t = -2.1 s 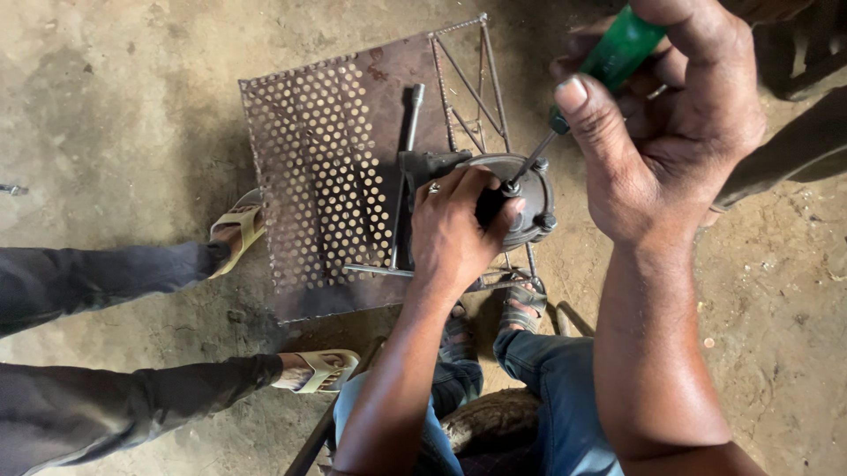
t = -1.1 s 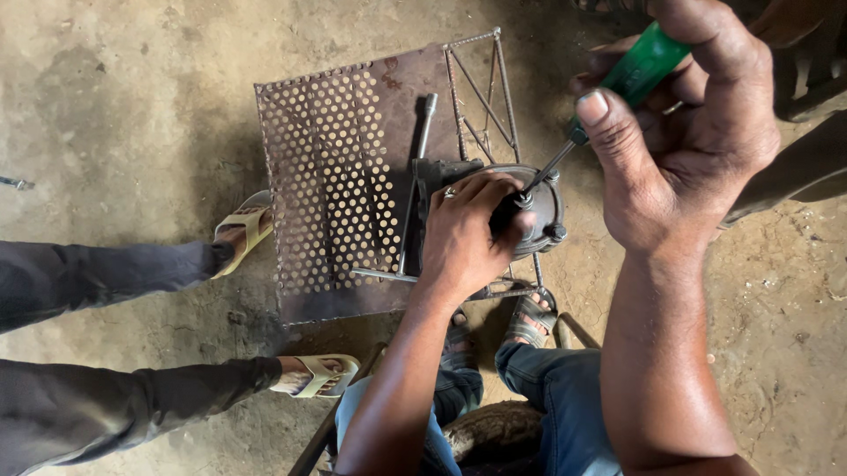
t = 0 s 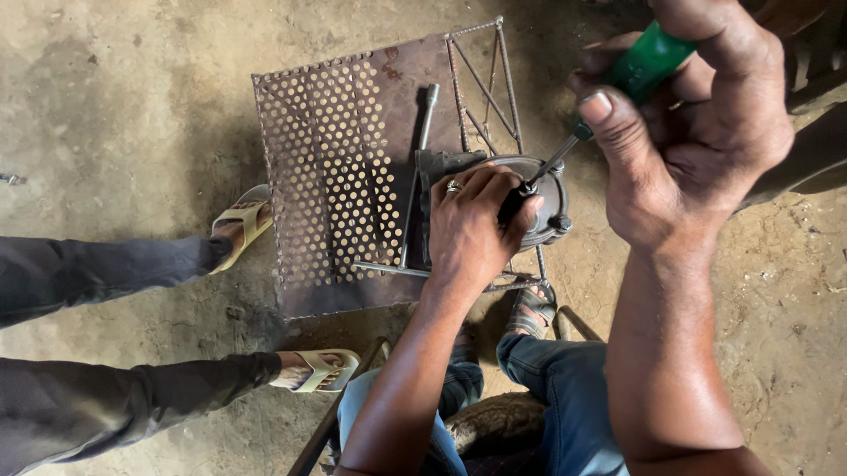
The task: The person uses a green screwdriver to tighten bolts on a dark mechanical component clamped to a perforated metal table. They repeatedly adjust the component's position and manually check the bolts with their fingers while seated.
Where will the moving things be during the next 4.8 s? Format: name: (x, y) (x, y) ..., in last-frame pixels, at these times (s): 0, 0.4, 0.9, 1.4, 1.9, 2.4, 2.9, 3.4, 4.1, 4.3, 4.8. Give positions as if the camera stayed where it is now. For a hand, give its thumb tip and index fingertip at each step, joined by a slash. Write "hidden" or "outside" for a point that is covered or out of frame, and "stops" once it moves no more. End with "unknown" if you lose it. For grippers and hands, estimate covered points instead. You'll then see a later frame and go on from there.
green-handled screwdriver: (594, 115) (600, 117) (587, 116) (599, 121) (584, 124) (602, 124) (583, 127) (612, 118) (609, 117) stops
right hand: (589, 95)/(668, 29) (599, 94)/(683, 30) (579, 95)/(656, 32) (613, 101)/(676, 44) (586, 105)/(651, 47) (616, 98)/(682, 48) (650, 50)/(635, 35) (722, 42)/(683, 31) (717, 28)/(667, 28) (725, 15)/(665, 24) (721, 58)/(663, 51)

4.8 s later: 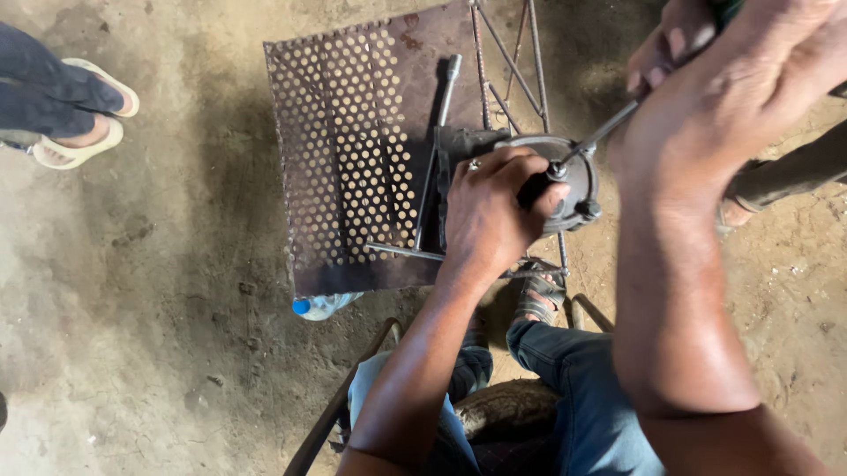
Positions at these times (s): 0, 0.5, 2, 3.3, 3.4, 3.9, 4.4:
left hand: (561, 188)/(540, 171) (558, 191)/(540, 170) (560, 186)/(541, 166) (560, 200)/(528, 162) (565, 207)/(537, 156) (556, 194)/(534, 162) (552, 191)/(533, 168)
right hand: (785, 21)/(714, 14) (747, 23)/(708, 10) (692, 60)/outside (646, 59)/(717, 7) (644, 60)/(715, 9) (644, 64)/(709, 17) (641, 68)/(710, 19)

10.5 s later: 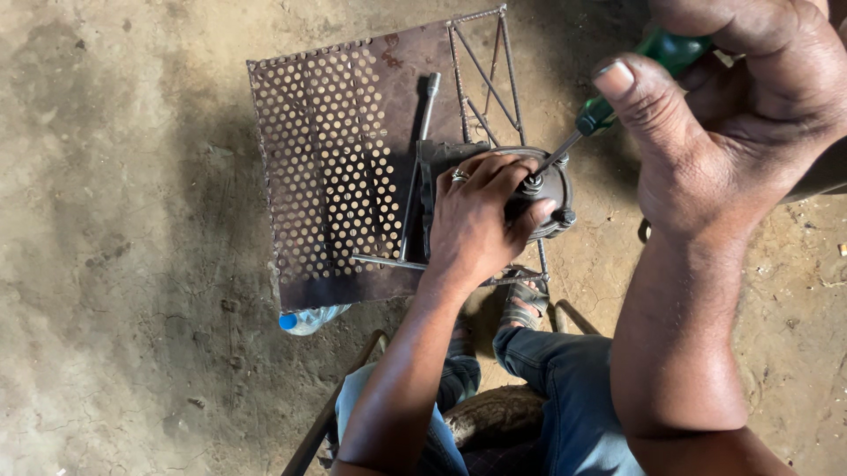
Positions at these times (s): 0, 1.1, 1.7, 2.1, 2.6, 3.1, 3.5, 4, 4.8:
left hand: (546, 202)/(527, 167) (539, 199)/(523, 172) (513, 188)/(511, 173) (503, 185)/(511, 164) (501, 185)/(505, 165) (520, 203)/(513, 174) (523, 204)/(514, 175) (523, 210)/(516, 173) (528, 212)/(516, 176)
right hand: (606, 85)/(656, 40) (617, 71)/(675, 36) (619, 70)/(673, 24) (634, 66)/(681, 25) (648, 40)/(689, 16) (618, 65)/(666, 29) (647, 43)/(688, 19) (679, 71)/(705, 47) (713, 55)/(702, 40)

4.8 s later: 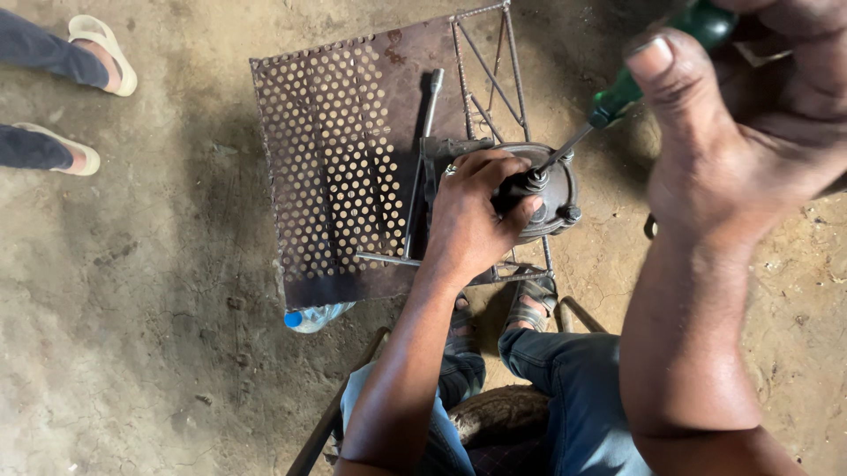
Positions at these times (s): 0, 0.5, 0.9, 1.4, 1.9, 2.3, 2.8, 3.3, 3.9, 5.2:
green-handled screwdriver: (617, 98) (664, 96) (570, 133) (319, 134) (342, 140) (363, 145) (368, 144) (362, 145) (361, 155) (361, 155)
left hand: (537, 203)/(523, 166) (546, 202)/(530, 160) (507, 188)/(503, 157) (325, 177)/(334, 186) (342, 175)/(338, 183) (356, 186)/(346, 187) (357, 188)/(345, 187) (362, 172)/(351, 170) (493, 207)/(482, 199) (490, 208)/(482, 199)
right hand: (731, 36)/(720, 21) (779, 33)/(745, 22) (687, 65)/(711, 44) (537, 161)/(551, 131) (526, 182)/(534, 152) (525, 185)/(536, 150) (524, 182)/(535, 152) (523, 175)/(541, 154) (548, 144)/(560, 138) (564, 146)/(564, 126)

